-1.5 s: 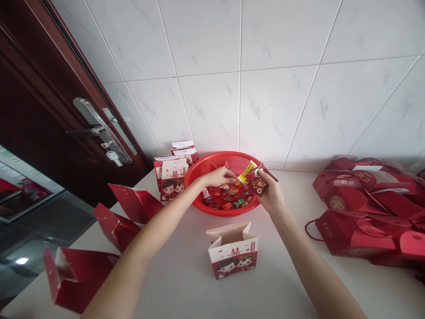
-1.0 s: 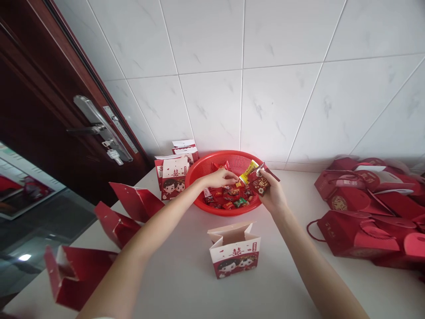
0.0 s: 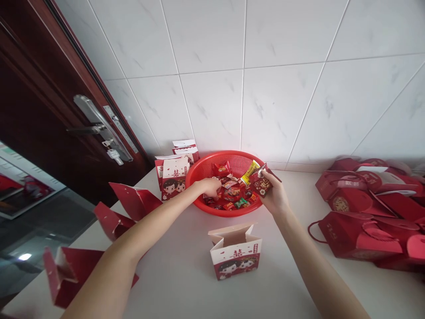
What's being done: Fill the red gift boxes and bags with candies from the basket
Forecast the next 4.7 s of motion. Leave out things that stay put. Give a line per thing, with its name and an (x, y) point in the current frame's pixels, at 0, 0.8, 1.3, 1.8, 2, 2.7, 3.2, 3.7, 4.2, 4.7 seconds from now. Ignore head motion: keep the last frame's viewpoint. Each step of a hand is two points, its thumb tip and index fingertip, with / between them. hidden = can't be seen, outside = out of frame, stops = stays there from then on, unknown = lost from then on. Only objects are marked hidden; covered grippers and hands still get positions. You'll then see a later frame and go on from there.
white and red gift bag with cartoon couple: (236, 255) (236, 255) (235, 253) (234, 252) (231, 272) stops
bunch of dark red and yellow candy packets: (258, 178) (263, 182) (275, 187) (275, 188) (274, 190) (262, 197) (267, 196) (260, 203) (262, 200) (264, 201)
small orange-red wrapped candy: hidden (228, 199) (237, 226) (230, 217) (228, 198) (227, 195) (228, 191) (228, 193) stops
left hand: (216, 201)/(215, 198) (229, 198)/(234, 194) (233, 223)/(241, 227) (230, 214)/(239, 212) (225, 198)/(233, 202) (226, 202)/(229, 185) (228, 197)/(228, 188) (221, 198)/(232, 193) (228, 201)/(224, 179) (232, 208)/(228, 181)
right hand: (259, 170)/(260, 168) (263, 171)/(261, 167) (275, 177)/(269, 171) (275, 179)/(269, 173) (274, 180)/(267, 174) (259, 188)/(256, 180) (270, 184)/(260, 180) (263, 191)/(255, 187) (265, 191)/(259, 188) (266, 194)/(264, 192)

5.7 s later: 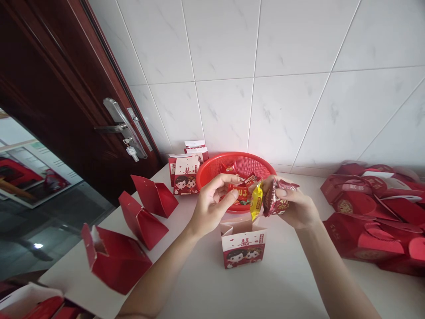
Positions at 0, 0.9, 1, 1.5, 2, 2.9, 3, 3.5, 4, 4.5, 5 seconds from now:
white and red gift bag with cartoon couple: (242, 245) (242, 245) (242, 245) (244, 244) (243, 238) (233, 229) (233, 229) (232, 228) (246, 233) (243, 225) (245, 226)
bunch of dark red and yellow candy packets: (272, 198) (272, 197) (272, 197) (282, 192) (280, 193) (277, 193) (277, 193) (279, 192) (297, 184) (295, 184) (294, 184)
small orange-red wrapped candy: (240, 192) (246, 187) (246, 190) (240, 227) (238, 211) (233, 205) (232, 206) hidden hidden hidden (241, 229)
left hand: (239, 190)/(241, 184) (243, 189)/(244, 183) (247, 195)/(247, 188) (241, 229)/(244, 234) (233, 211)/(233, 215) (232, 204)/(233, 207) (233, 205)/(233, 212) (217, 202)/(223, 215) (241, 218)/(243, 219) (230, 211)/(244, 211) (238, 236)/(248, 211)
right hand: (274, 190)/(268, 188) (272, 190)/(266, 187) (272, 191)/(266, 188) (283, 185)/(279, 184) (280, 187)/(274, 185) (277, 188)/(274, 185) (275, 188)/(274, 185) (278, 186)/(275, 185) (300, 176)/(294, 175) (297, 176)/(292, 175) (298, 177)/(290, 177)

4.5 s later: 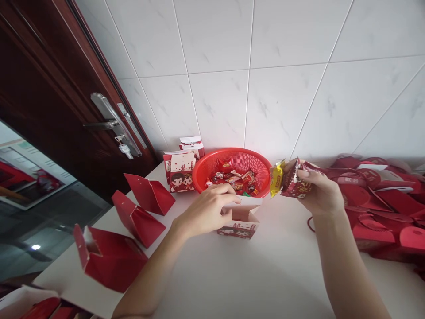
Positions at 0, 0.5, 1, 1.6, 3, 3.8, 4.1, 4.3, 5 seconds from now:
bunch of dark red and yellow candy packets: (291, 178) (289, 179) (291, 183) (266, 204) (250, 204) (254, 199) (253, 197) (253, 199) (267, 193)
left hand: (227, 207)/(241, 206) (235, 232)/(245, 206) (232, 241)/(248, 208) (233, 240)/(250, 207) (234, 234)/(243, 204) (235, 228)/(247, 189) (236, 227)/(246, 187) (234, 224)/(245, 188) (230, 222)/(245, 188)
right hand: (293, 171)/(288, 170) (294, 172)/(286, 172) (297, 177)/(288, 179) (262, 211)/(258, 209) (244, 209)/(238, 210) (245, 201)/(241, 201) (246, 196)/(239, 198) (247, 199)/(237, 194) (253, 196)/(252, 189)

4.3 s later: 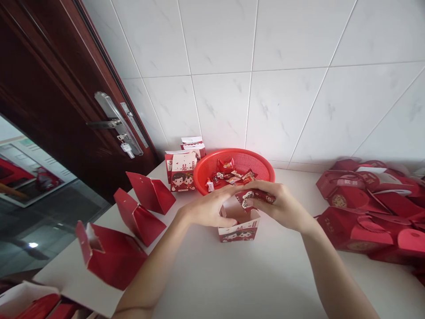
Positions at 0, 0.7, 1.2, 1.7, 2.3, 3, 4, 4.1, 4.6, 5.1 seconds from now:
white and red gift bag with cartoon couple: (238, 223) (241, 224) (235, 224) (235, 228) (239, 227) (244, 222) (243, 227) (244, 228) (247, 257) (254, 261)
bunch of dark red and yellow candy packets: (254, 198) (267, 193) (257, 194) (235, 209) hidden hidden hidden hidden hidden hidden
left hand: (235, 223)/(246, 188) (231, 221)/(246, 189) (225, 210)/(247, 192) (227, 222)/(243, 194) (227, 221)/(243, 189) (235, 227)/(243, 193) (238, 207)/(241, 202) (239, 209)/(242, 205) (242, 229)/(243, 209) (250, 238)/(248, 220)
right hand: (248, 199)/(238, 194) (254, 196)/(253, 189) (255, 186)/(256, 185) (233, 209)/(224, 210) (251, 192)/(250, 196) (258, 194)/(261, 201) (253, 211)/(249, 207) (252, 215)/(249, 210) (262, 243)/(258, 234) (269, 248)/(268, 242)

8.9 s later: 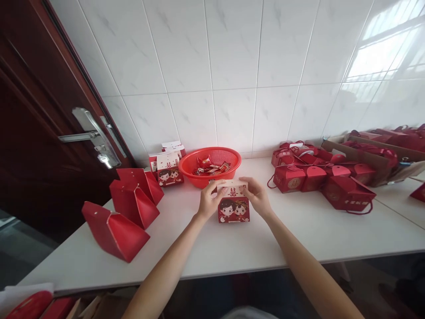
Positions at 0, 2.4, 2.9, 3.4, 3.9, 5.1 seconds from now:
plain red gift bag with window: (116, 233) (116, 233) (116, 233) (122, 238) (151, 238) (222, 205)
left hand: (227, 188)/(226, 183) (238, 211)/(236, 216) (187, 188)/(191, 184) (110, 216)/(103, 212) (131, 205)/(142, 202) (208, 167)/(208, 167)

